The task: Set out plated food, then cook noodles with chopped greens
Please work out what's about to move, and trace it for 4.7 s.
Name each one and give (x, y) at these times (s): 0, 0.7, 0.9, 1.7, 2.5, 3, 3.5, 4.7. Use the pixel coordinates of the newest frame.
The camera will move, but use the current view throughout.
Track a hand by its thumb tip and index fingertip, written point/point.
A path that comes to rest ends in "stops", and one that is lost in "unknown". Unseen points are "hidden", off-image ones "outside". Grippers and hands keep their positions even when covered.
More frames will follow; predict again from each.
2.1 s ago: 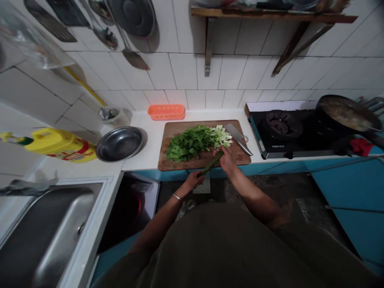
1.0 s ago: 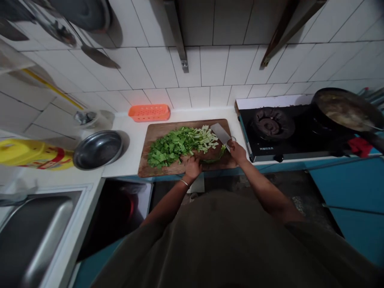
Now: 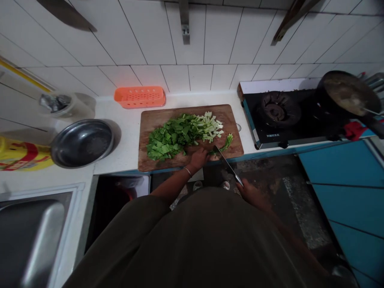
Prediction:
bunch of green scallions: (223, 147) (230, 137) (227, 142) (228, 139) (231, 137) (231, 141) (224, 138) hidden
steel cleaver: (226, 162) (251, 150) (250, 149) (235, 151) (255, 151) (251, 146) (253, 144) (225, 117)
left hand: (209, 156)/(207, 153) (232, 141)/(228, 138) (228, 150)/(223, 139) (216, 149)/(214, 147) (229, 137)/(225, 135) (227, 143)/(228, 137) (224, 139)/(225, 135) unknown
right hand: (238, 183)/(239, 185) (259, 175)/(259, 180) (259, 174)/(258, 177) (248, 170)/(250, 170) (265, 174)/(264, 177) (261, 168)/(260, 172) (263, 164)/(261, 168) (234, 142)/(235, 149)

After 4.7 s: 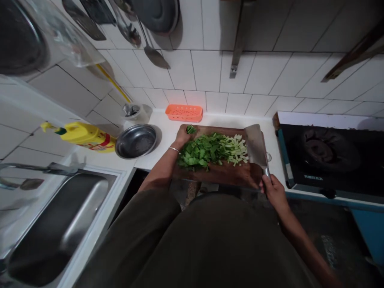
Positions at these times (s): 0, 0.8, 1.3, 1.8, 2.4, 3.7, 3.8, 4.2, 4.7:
steel cleaver: (257, 147) (190, 131) (188, 130) (189, 131) (187, 132) (184, 133) (183, 133) (183, 130) (193, 127)
right hand: (263, 176)/(262, 183) (194, 138)/(200, 140) (194, 140)/(199, 140) (194, 141)/(201, 141) (192, 141)/(198, 141) (190, 144)/(197, 145) (189, 144)/(196, 145) (189, 140)/(195, 143) (198, 138)/(199, 143)

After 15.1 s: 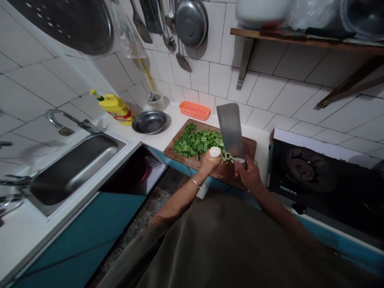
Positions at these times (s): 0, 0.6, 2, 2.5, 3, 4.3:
steel cleaver: (231, 132) (213, 135) (218, 135) (247, 143) (241, 150) (241, 150)
yellow and orange noodle pack: (214, 157) (216, 157) (220, 160) (212, 160) (234, 170) outside
left hand: (223, 159)/(216, 152) (225, 159)/(218, 153) (225, 162)/(220, 156) (221, 159)/(215, 156) (242, 165)/(240, 156) unknown
right hand: (236, 161)/(236, 163) (226, 160)/(224, 157) (227, 162)/(226, 160) (247, 158)/(250, 152) (230, 178)/(229, 176) outside

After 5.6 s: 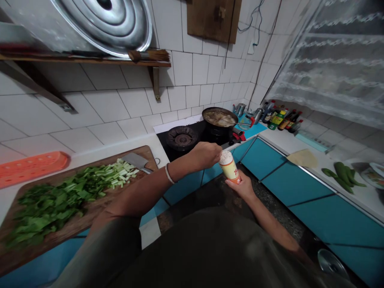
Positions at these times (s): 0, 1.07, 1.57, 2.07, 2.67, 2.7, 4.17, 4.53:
yellow and orange noodle pack: (230, 169) (231, 170) (221, 163) (219, 165) (217, 163) (217, 163) (208, 179) (208, 176)
left hand: (219, 155)/(217, 155) (227, 167)/(228, 146) (226, 168)/(222, 159) (222, 170)/(217, 162) (220, 168)/(214, 160) (220, 168)/(214, 160) (216, 189)/(219, 174) (215, 185)/(219, 170)
right hand: (226, 180)/(230, 176) (225, 178)/(225, 177) (233, 152)/(230, 149) unknown

